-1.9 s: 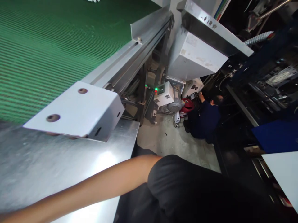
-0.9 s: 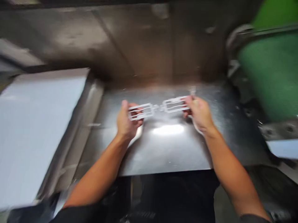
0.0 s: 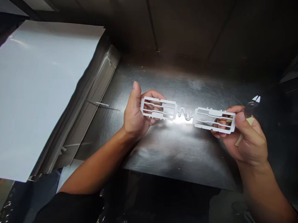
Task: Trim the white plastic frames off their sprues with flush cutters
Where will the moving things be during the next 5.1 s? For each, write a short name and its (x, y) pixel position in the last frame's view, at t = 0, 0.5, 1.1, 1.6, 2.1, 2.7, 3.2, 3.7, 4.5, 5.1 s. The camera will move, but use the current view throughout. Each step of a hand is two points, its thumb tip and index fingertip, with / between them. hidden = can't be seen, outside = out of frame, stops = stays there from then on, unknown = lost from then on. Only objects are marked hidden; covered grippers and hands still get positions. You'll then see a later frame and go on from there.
white plastic frame: (159, 108) (169, 113) (170, 115) (170, 114) (171, 111) (158, 107) (159, 108) (159, 107) (163, 108) (170, 80)
white plastic frame: (215, 120) (214, 117) (212, 118) (211, 118) (217, 118) (210, 121) (210, 120) (211, 120) (209, 117) (191, 117)
white S-shaped plastic sprue: (185, 114) (193, 115) (193, 116) (192, 116) (195, 114) (182, 113) (183, 112) (183, 112) (187, 110) (180, 96)
flush cutters with cream handles: (250, 110) (244, 107) (237, 109) (236, 109) (240, 137) (239, 112) (240, 112) (239, 112) (233, 110) (216, 126)
left hand: (141, 74)/(163, 103) (140, 80)/(175, 105) (139, 82)/(176, 107) (135, 80)/(176, 107) (152, 84)/(176, 105) (123, 75)/(163, 100) (130, 74)/(164, 101) (132, 74)/(164, 101) (142, 78)/(165, 102) (186, 121)/(180, 102)
right hand: (238, 112)/(228, 114) (227, 108)/(224, 112) (223, 113)/(225, 113) (223, 114)/(225, 114) (230, 113)/(227, 111) (232, 114)/(220, 114) (235, 112)/(220, 113) (235, 111)/(220, 113) (222, 108)/(217, 111) (194, 125)/(203, 121)

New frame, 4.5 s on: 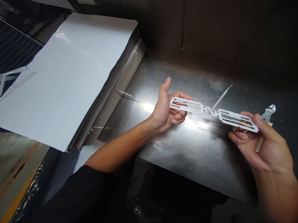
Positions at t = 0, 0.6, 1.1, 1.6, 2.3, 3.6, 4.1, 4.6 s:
white plastic frame: (186, 106) (200, 78) (254, 116) (251, 127) (250, 126) (271, 117) (277, 117) (277, 118)
white plastic frame: (238, 121) (215, 118) (192, 126) (189, 128) (188, 128) (208, 110) (207, 106) (207, 105)
white S-shaped plastic sprue: (211, 111) (207, 95) (215, 121) (211, 126) (211, 125) (240, 113) (239, 110) (240, 110)
flush cutters with cream handles: (265, 118) (245, 131) outside outside outside (294, 153) (296, 152) (297, 151)
left hand: (173, 74)/(189, 100) (213, 121)/(204, 101) (204, 122)/(214, 117) (200, 126)/(211, 123) (202, 127)/(212, 124) (195, 93)/(207, 99) (194, 85)/(204, 98) (192, 82)/(203, 97)
right hand: (252, 114)/(243, 116) (218, 127)/(227, 124) (289, 120)/(283, 106) (281, 132)/(275, 113) (280, 130)/(273, 113) (285, 123)/(283, 111) outside/(288, 114) outside/(290, 114)

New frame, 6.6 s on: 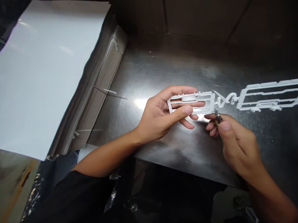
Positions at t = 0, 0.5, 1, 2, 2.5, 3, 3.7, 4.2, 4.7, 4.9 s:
white plastic frame: (269, 96) (269, 104) (269, 105) (213, 112) (202, 99) (194, 108) (199, 101) (200, 104) stops
white plastic frame: (191, 103) (194, 108) (194, 108) (174, 128) (166, 136) (168, 142) stops
white S-shaped plastic sprue: (226, 99) (228, 106) (228, 106) (191, 124) (183, 121) (219, 118) (234, 98) (236, 101) (236, 103) (235, 104)
flush cutters with cream handles: (218, 120) (218, 119) (218, 119) (189, 131) (193, 133) (253, 115) (225, 115) stops
left hand: (199, 110)/(195, 92) (201, 113)/(198, 98) (202, 113)/(199, 99) (199, 114)/(199, 106) (200, 112)/(187, 116) (206, 117)/(198, 113) (197, 107)/(187, 105) (198, 107)/(189, 108) (201, 109)/(190, 110) (199, 110)/(190, 110)
right hand: (220, 122)/(206, 121) (221, 122)/(207, 131) (219, 121)/(207, 130) (187, 136)/(195, 142) (185, 143)/(194, 138) (224, 114)/(221, 111) (226, 119)/(231, 97) (226, 117)/(228, 97) (225, 116)/(229, 95) (223, 118)/(231, 94)

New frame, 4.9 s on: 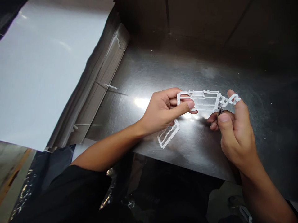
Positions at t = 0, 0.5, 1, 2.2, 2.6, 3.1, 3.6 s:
white plastic frame: (199, 101) (198, 102) (199, 102) (176, 98) (173, 97) stops
white plastic frame: (169, 133) (170, 133) (170, 134) (152, 127) (151, 124) (153, 123) (153, 123)
white S-shaped plastic sprue: (230, 100) (228, 100) (227, 101) (211, 104) (201, 116) (201, 113) (202, 112)
flush cutters with cream handles: (220, 112) (219, 111) (220, 111) (212, 111) stops
left hand: (197, 105)/(189, 106) (200, 104)/(188, 107) (199, 104)/(188, 108) (185, 110)/(202, 108) (183, 107)/(192, 107) (184, 106)/(198, 105) (184, 104)/(197, 106)
right hand: (219, 114)/(227, 93) (217, 115)/(241, 89) (219, 115)/(231, 93) (208, 113)/(213, 100) (206, 115)/(210, 105) (207, 115)/(209, 109) (206, 117)/(209, 109)

